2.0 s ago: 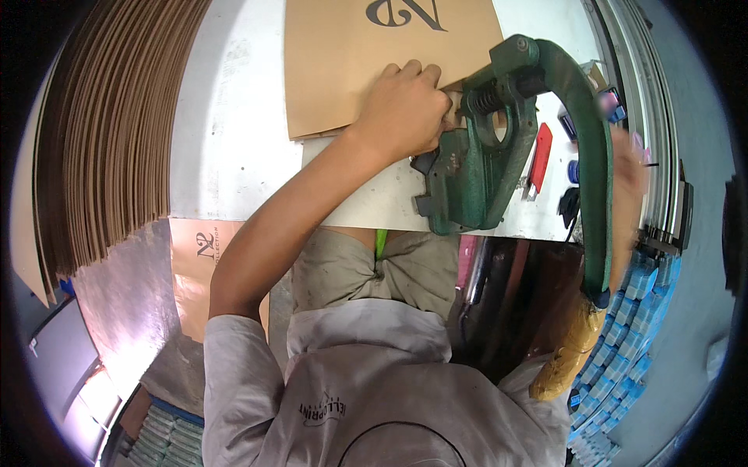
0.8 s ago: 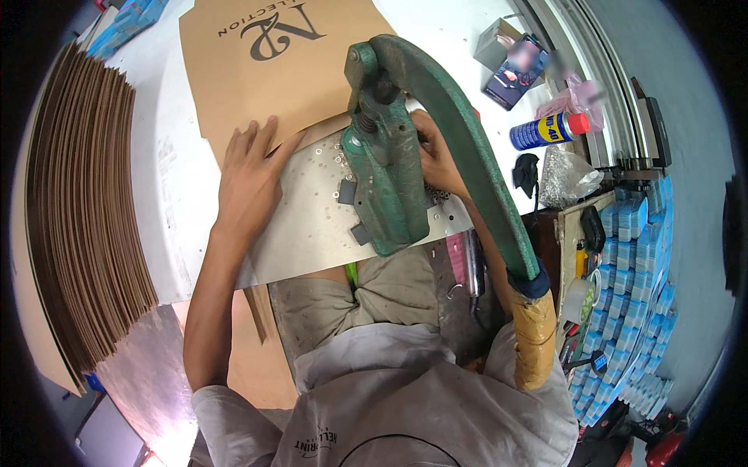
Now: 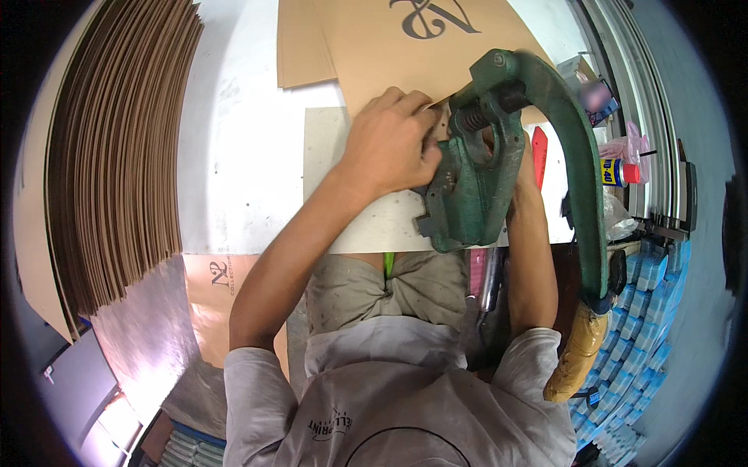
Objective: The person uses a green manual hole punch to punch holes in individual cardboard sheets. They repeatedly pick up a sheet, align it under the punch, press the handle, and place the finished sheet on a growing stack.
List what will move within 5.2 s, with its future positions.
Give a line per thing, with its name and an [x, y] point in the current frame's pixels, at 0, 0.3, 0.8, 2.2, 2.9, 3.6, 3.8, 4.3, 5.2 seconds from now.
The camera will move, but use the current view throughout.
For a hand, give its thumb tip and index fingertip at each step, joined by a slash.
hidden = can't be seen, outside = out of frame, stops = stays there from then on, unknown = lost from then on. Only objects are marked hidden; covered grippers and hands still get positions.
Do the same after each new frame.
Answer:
brown paper bag with logo: [423, 41] [437, 43] [426, 38] [367, 20] [379, 55] [372, 61] [354, 45] [354, 45] [433, 57]
green punch press lever with taped grip: [582, 169] [582, 169] [552, 191] [582, 179] [582, 179] [569, 177] [579, 191] stops
left hand: [426, 136]/[434, 116] [447, 146]/[445, 127] [429, 148]/[435, 123] [384, 99]/[385, 67] [434, 142]/[436, 125] [424, 144]/[435, 124] [407, 120]/[425, 104] [341, 132]/[359, 109] [441, 146]/[437, 127]
right hand: [483, 121]/[472, 124] [501, 148]/[497, 153] [493, 319]/[522, 210] [455, 144]/[455, 130] [484, 139]/[474, 137] [516, 278]/[514, 204] [541, 161]/[540, 135] [483, 147]/[484, 139] [483, 148]/[476, 145]

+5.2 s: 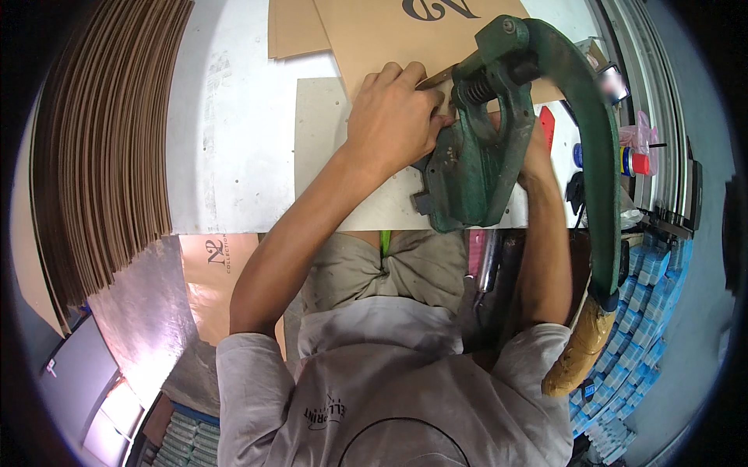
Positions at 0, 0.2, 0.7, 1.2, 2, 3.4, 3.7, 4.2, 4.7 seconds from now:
brown paper bag with logo: [432, 29] [422, 30] outside hidden hidden hidden hidden hidden hidden
left hand: [440, 119]/[436, 100] [434, 116]/[429, 98] [400, 64]/[408, 54] unknown
right hand: [485, 123]/[478, 120] [668, 216]/[674, 142] [662, 208]/[637, 140] [483, 124]/[487, 110] [483, 101]/[487, 96] [485, 107]/[483, 104] [483, 98]/[484, 95] [487, 103]/[480, 99] [486, 106]/[488, 98]

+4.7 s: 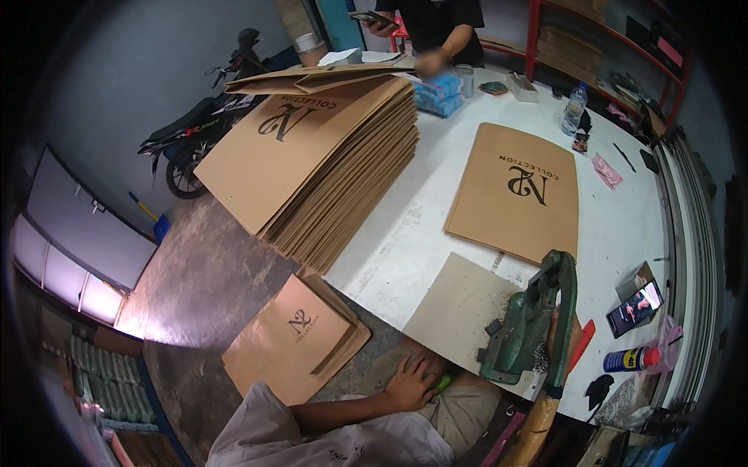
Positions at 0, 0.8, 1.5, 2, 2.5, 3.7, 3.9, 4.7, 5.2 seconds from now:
brown paper bag with logo: [517, 191] [517, 191] [517, 191] [518, 196] [513, 215] [510, 223] [512, 219] [521, 225] [534, 235]
left hand: [432, 393]/[434, 374] [432, 393]/[432, 374] [442, 386]/[439, 379] [520, 255]/[535, 235] [513, 278]/[526, 274] [506, 284]/[526, 276] [484, 288]/[503, 276] [488, 279]/[506, 274] [506, 296]/[518, 288]
right hand: [553, 317]/[557, 311] [552, 316]/[554, 315] [520, 310]/[523, 303] [552, 330]/[554, 331] [553, 304]/[553, 303] [614, 334]/[618, 315] [559, 329]/[563, 321] [524, 314]/[531, 307] [553, 306]/[547, 303]

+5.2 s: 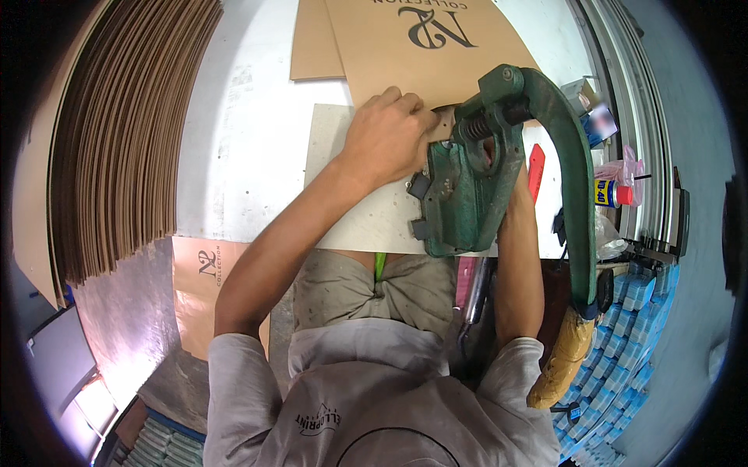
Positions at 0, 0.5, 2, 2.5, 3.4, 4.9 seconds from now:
brown paper bag with logo: [427, 47] [434, 59] [356, 39] [389, 61] [399, 43] [398, 49]
red utility knife: [535, 173] [535, 173] [535, 173] [535, 173] hidden [551, 182]
left hand: [418, 136]/[431, 120] [441, 156]/[434, 139] [359, 110]/[368, 88] [442, 152]/[441, 136] [406, 122]/[431, 104] [385, 133]/[393, 114]
right hand: [488, 134]/[477, 131] [613, 260]/[616, 217] [477, 144]/[473, 135] [494, 135]/[484, 128] [561, 145]/[549, 133] [543, 171]/[542, 173]

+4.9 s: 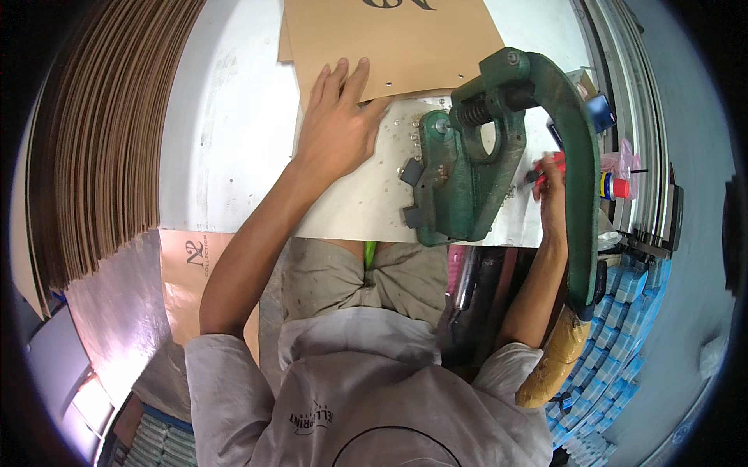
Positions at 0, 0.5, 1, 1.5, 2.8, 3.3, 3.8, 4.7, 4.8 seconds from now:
red utility knife: [547, 170] [539, 147] [540, 150] [551, 149] hidden [513, 124] stops
right hand: [540, 158]/[538, 160] [496, 136]/[497, 116] [490, 136]/[499, 122] [531, 136]/[519, 128] [480, 138]/[482, 135] [467, 153]/[475, 131] [467, 153]/[476, 132] [477, 144]/[479, 137] [475, 144]/[478, 135]

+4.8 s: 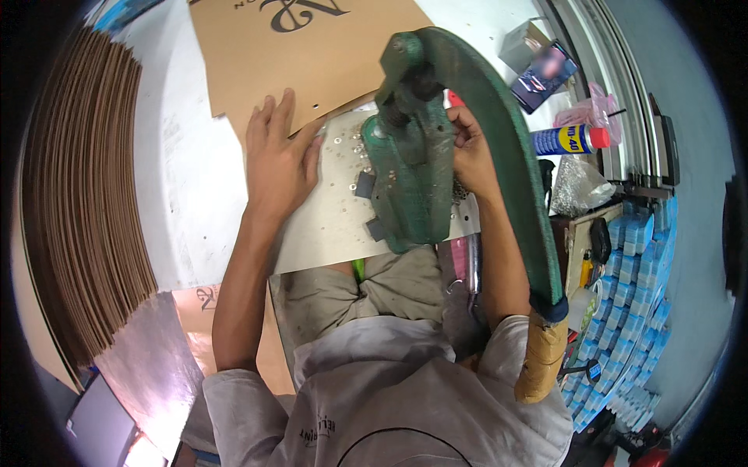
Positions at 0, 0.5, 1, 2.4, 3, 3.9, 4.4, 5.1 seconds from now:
brown paper bag with logo: [306, 41] [309, 51] [351, 53] [344, 61] [343, 38] hidden hidden hidden
left hand: [312, 138]/[317, 120] [282, 134]/[307, 105] [374, 137]/[376, 120] [375, 133]/[366, 112] [383, 136]/[373, 112] unknown
right hand: [429, 134]/[430, 123] [401, 132]/[401, 116] [427, 121]/[419, 120] [509, 108]/[499, 92] [654, 337]/[632, 177] [486, 143]/[493, 138] [485, 142]/[490, 139] [485, 151]/[490, 151]

